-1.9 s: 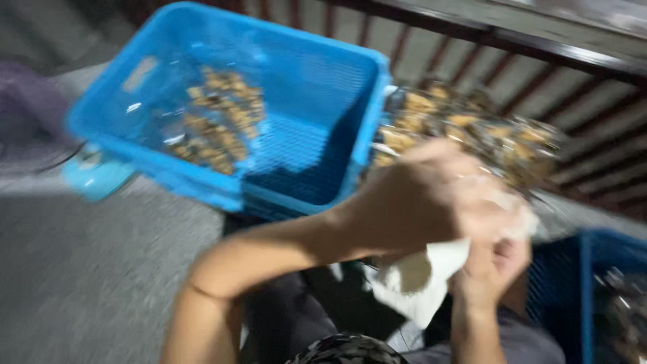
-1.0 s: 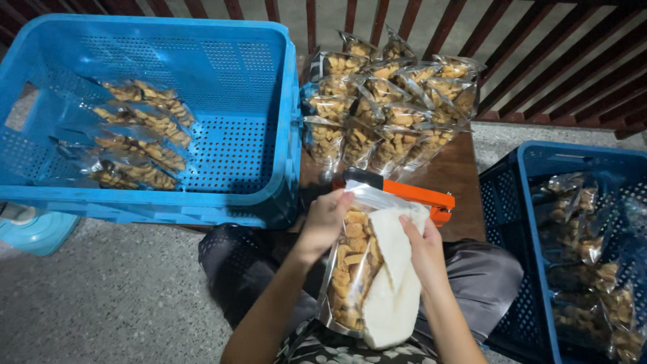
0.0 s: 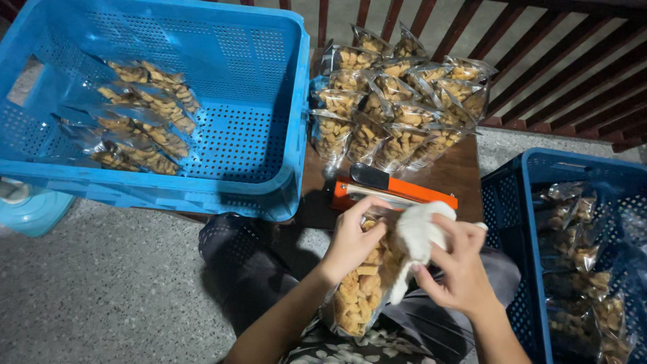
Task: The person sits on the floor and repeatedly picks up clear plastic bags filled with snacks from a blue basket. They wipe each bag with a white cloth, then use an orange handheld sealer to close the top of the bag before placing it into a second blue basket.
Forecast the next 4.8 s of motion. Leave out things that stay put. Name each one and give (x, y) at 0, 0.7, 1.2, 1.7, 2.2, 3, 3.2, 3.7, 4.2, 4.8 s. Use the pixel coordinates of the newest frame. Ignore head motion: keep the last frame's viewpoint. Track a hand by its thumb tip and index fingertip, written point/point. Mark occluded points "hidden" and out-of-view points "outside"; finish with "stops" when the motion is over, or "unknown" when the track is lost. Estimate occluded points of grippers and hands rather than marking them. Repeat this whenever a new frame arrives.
white cloth: (418, 238) (400, 242) (390, 249) (395, 250) (389, 248) (409, 247) (408, 233) (414, 216) (418, 239) (416, 177)
clear snack bag with silver back: (362, 275) (356, 278) (358, 296) (358, 298) (351, 290) (348, 268) (345, 261) (364, 258) (389, 218) (385, 231)
left hand: (387, 218)/(388, 208) (383, 222)/(379, 209) (376, 218)/(379, 209) (372, 212)/(379, 210) (369, 207)/(377, 202) (356, 199)/(364, 194) (344, 191)/(349, 186) (364, 174)/(369, 181) (359, 134)/(355, 115) (385, 218)/(388, 184)
right hand: (418, 267)/(420, 243) (401, 262)/(407, 233) (395, 229)/(391, 217) (400, 235)/(408, 219) (389, 231)/(398, 218) (376, 215)/(378, 200) (398, 221)/(395, 205) (421, 207)/(424, 193) (405, 242)/(411, 211) (401, 198)/(430, 147)

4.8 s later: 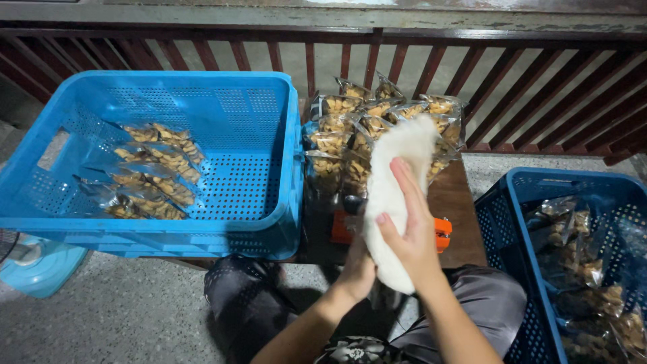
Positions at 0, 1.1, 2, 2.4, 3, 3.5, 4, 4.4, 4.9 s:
white cloth: (392, 197) (408, 263) (368, 284) (489, 253) (457, 246) (455, 254) (337, 216) (205, 173) (216, 189)
clear snack bag with silver back: (372, 248) (388, 184) (346, 203) (451, 183) (426, 196) (423, 191) stops
clear snack bag with silver back: (154, 208) (154, 208) (154, 208) (154, 208) (154, 208) (154, 208) (154, 208) (154, 208) (141, 192)
left hand: (373, 238)/(374, 208) (364, 175)/(362, 176) (337, 198)/(323, 175) (450, 172)/(471, 147) (420, 181)/(430, 177) (457, 220)/(454, 195) (329, 165)/(312, 159) (149, 102)/(157, 105) (133, 169)/(133, 169)
right hand: (382, 216)/(401, 170) (424, 266)/(442, 237) (374, 278)/(385, 247) (476, 223)/(495, 191) (438, 199)/(447, 200) (464, 230)/(460, 218) (339, 193)/(334, 171) (171, 105)/(164, 118) (158, 134)/(155, 145)

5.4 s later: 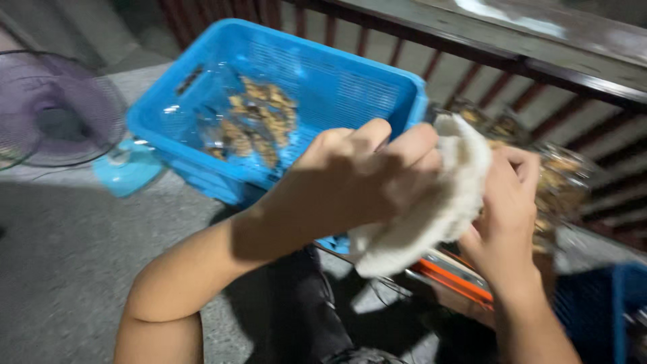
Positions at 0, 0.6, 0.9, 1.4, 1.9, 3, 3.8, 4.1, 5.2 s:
white cloth: (430, 202) outside outside outside outside outside (499, 361) (553, 354) (614, 362)
clear snack bag with silver back: (404, 197) (438, 358) outside outside outside outside (436, 363) (444, 353) (447, 354)
left hand: (396, 160)/(408, 152) (483, 295)/(473, 299) (511, 321)/(512, 317) (518, 334)/(515, 314) (490, 324)/(508, 319) (507, 341)/(514, 312) (485, 304)/(498, 303) (474, 292)/(471, 293) (488, 300)/(500, 295)
right hand: (440, 201)/(455, 156) (524, 353)/(523, 335) outside/(528, 344) outside/(526, 354) (516, 346)/(526, 333) (504, 359)/(508, 327) (517, 345)/(530, 328) (578, 353)/(581, 335) outside

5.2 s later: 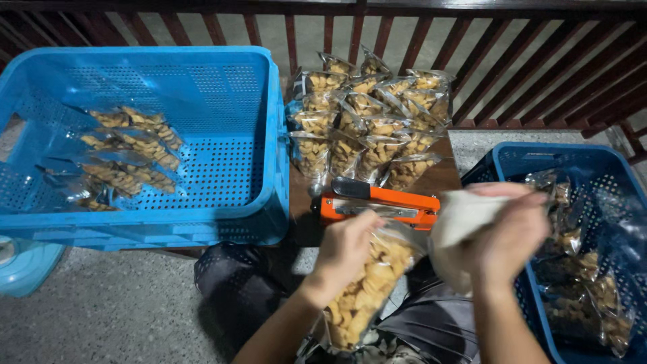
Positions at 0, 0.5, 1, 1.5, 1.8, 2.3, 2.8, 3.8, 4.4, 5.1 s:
white cloth: (460, 231) (406, 230) (392, 240) (394, 238) (407, 238) (403, 228) (422, 258) (360, 185) (447, 236) (393, 213)
clear snack bag with silver back: (366, 285) (370, 291) (367, 293) (370, 291) (360, 278) (358, 269) (370, 230) (345, 229) (383, 171) (361, 182)
left hand: (368, 224)/(376, 216) (376, 222)/(375, 221) (367, 228)/(376, 224) (371, 226)/(383, 216) (366, 211)/(369, 213) (361, 202)/(367, 204) (345, 154)/(354, 152) (342, 228)/(343, 206) (356, 169)/(361, 169) (376, 214)/(377, 193)
right hand: (527, 201)/(482, 199) (403, 231)/(423, 219) (390, 241)/(409, 214) (402, 251)/(403, 227) (418, 250)/(409, 225) (415, 244)/(415, 217) (377, 265)/(378, 238) (368, 222)/(375, 178) (419, 263)/(423, 242) (374, 244)/(385, 204)

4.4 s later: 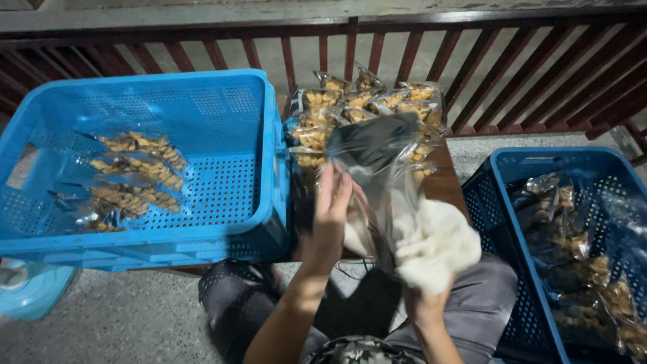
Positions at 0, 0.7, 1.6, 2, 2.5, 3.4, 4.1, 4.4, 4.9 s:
white cloth: (435, 243) (377, 223) (473, 198) (468, 174) (456, 192) (258, 171) (241, 165) (303, 190) (437, 306)
clear snack bag with silver back: (376, 182) (356, 193) (468, 174) (445, 156) (425, 167) stops
clear snack bag with silver back: (152, 198) (152, 198) (152, 198) (152, 198) (152, 198) (152, 198) (164, 134) (284, 171) (383, 293)
left hand: (340, 182)/(347, 181) (364, 225)/(365, 204) (481, 171)/(485, 165) (465, 167)/(478, 142) (436, 189)/(453, 176) (135, 140)/(136, 139) (110, 115)/(110, 104) (221, 117)/(197, 110) (395, 218)/(383, 219)
right hand: (408, 271)/(412, 250) (361, 254)/(369, 214) (466, 188)/(485, 170) (464, 173)/(473, 166) (444, 209)/(497, 183) (241, 155)/(247, 142) (226, 158)/(226, 133) (313, 164)/(316, 132) (460, 258)/(446, 243)

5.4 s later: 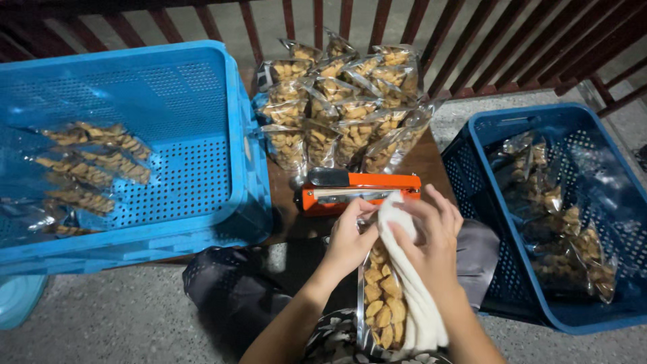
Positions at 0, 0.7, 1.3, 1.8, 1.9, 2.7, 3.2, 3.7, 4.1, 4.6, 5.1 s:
white cloth: (412, 273) (420, 282) (425, 288) (422, 287) (421, 285) (386, 205) (374, 251) (367, 243) (376, 194) (335, 226) (348, 170)
clear snack bag with silver back: (384, 293) (391, 299) (392, 301) (387, 299) (386, 296) (353, 263) (334, 257) (334, 257) (336, 226) (329, 194) (355, 233)
left hand: (384, 220)/(377, 213) (388, 222)/(386, 214) (385, 217)/(391, 210) (382, 209)/(391, 202) (376, 211)/(385, 206) (358, 207)/(361, 197) (326, 199)/(332, 197) (329, 193)/(332, 193) (282, 151)/(299, 159) (319, 166)/(310, 145) (330, 219)/(339, 184)
right hand: (395, 230)/(407, 210) (401, 249)/(404, 219) (404, 236)/(389, 224) (397, 236)/(398, 219) (403, 234)/(403, 218) (386, 206)/(392, 184) (371, 214)/(366, 196) (353, 206)/(350, 188) (363, 205)/(371, 179) (339, 239)/(343, 202) (349, 166)/(368, 131)

